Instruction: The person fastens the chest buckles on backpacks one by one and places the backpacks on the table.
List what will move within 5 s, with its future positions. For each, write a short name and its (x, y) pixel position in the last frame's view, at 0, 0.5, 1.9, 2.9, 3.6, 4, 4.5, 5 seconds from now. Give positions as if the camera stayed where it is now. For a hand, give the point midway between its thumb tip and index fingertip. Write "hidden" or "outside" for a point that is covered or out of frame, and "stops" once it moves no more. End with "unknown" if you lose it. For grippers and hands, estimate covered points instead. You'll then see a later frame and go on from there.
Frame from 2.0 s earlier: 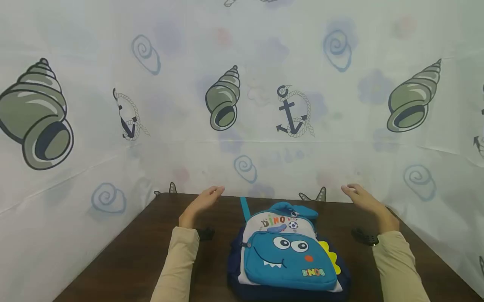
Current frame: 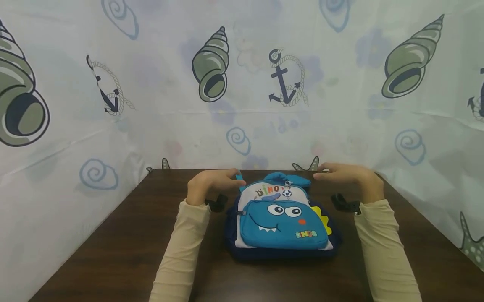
blue dinosaur backpack: (282, 219) (282, 219) (282, 219) (282, 219) (275, 221) (274, 220) (274, 215) (273, 214)
left hand: (237, 182) (237, 184) (240, 190) (234, 207) (237, 213) (237, 213) (239, 208) (238, 208)
right hand: (308, 175) (308, 176) (306, 180) (300, 209) (292, 211) (292, 211) (292, 207) (291, 206)

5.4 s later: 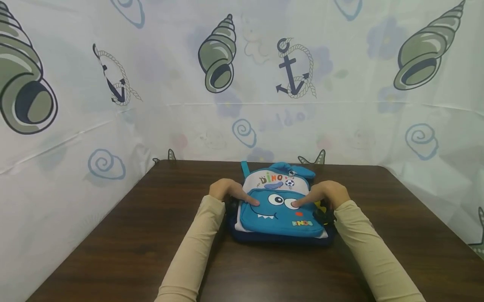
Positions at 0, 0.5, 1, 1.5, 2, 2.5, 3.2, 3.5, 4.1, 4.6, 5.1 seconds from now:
blue dinosaur backpack: (279, 206) (279, 205) (279, 205) (279, 205) (279, 205) (279, 204) (279, 203) (280, 201) (282, 200) (284, 199) (286, 193)
left hand: (244, 199) (244, 199) (244, 200) (244, 199) (245, 199) (245, 196) (244, 184) (246, 179) (248, 173) (249, 166) (247, 150)

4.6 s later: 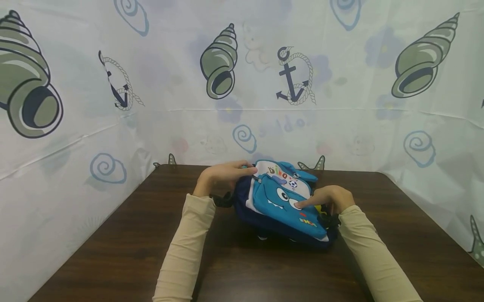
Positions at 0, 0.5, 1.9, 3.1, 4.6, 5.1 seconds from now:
blue dinosaur backpack: (284, 204) (286, 198) (281, 194) stops
left hand: (250, 170) (247, 154) (264, 140) (260, 138) (266, 140) (269, 140)
right hand: (300, 203) (302, 199) (284, 193) (278, 193) (280, 195) (279, 197)

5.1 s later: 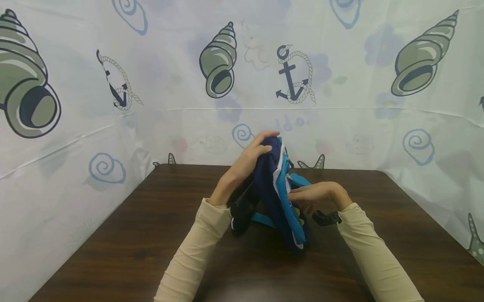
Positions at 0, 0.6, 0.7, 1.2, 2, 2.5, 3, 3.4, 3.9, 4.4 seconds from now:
left hand: (270, 140) (276, 139) (278, 140) stops

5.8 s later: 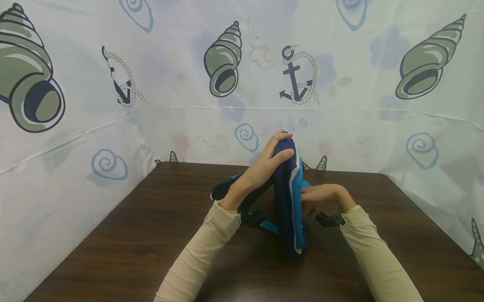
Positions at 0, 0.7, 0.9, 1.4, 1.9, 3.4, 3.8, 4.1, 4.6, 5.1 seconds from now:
blue dinosaur backpack: (290, 195) (290, 195) (290, 194) (290, 194) (290, 194) (292, 194) (291, 205) (293, 205) (284, 208) (286, 207)

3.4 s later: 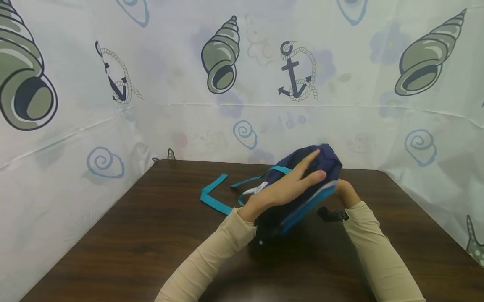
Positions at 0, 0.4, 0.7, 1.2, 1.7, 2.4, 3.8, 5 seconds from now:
blue dinosaur backpack: (291, 191) (289, 203) (292, 203) (283, 206) (285, 204) (285, 205) (291, 203) hidden
left hand: (316, 163) (312, 229) (309, 233) (267, 199) (267, 195) (265, 198) (257, 152) unknown

